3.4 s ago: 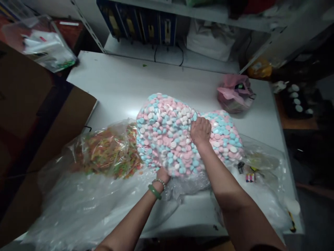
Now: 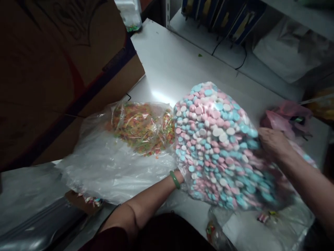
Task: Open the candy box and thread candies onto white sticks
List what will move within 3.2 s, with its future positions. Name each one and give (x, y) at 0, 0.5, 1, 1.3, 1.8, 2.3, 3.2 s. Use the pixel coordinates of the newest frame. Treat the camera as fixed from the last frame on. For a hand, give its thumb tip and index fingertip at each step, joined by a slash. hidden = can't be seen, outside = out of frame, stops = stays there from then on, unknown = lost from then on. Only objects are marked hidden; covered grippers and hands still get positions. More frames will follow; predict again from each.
clear bag of pink, blue and white marshmallows: hidden (210, 144) (205, 135) stops

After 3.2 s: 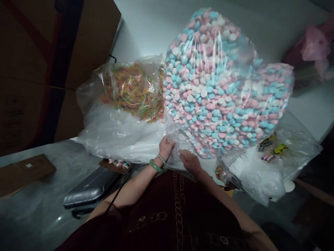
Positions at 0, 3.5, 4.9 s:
clear bag of pink, blue and white marshmallows: (213, 87) (179, 97) (169, 106)
clear bag of orange and green gummy candies: (129, 106) (113, 110) (89, 115)
left hand: (174, 143)/(172, 138) (132, 127)/(128, 114) unknown
right hand: (181, 155)/(178, 154) (180, 126)/(181, 122) (115, 119)/(118, 118)

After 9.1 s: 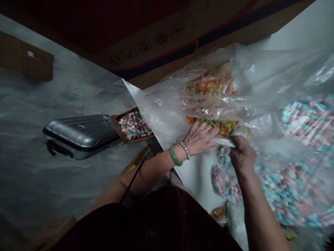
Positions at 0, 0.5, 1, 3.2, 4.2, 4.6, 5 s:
clear bag of pink, blue and white marshmallows: (295, 164) (295, 164) (295, 164) outside outside outside outside
left hand: (215, 142)/(212, 136) (187, 133)/(188, 131) (177, 129)/(176, 116) (217, 158)/(213, 159) (222, 181)/(227, 181) (222, 168)/(220, 167) (205, 162)/(201, 161)
right hand: (232, 148)/(226, 140) (204, 161)/(201, 156) (192, 119)/(187, 114) (236, 173)/(235, 161) (266, 192)/(260, 187) (218, 178)/(213, 175) (240, 184)/(236, 180)

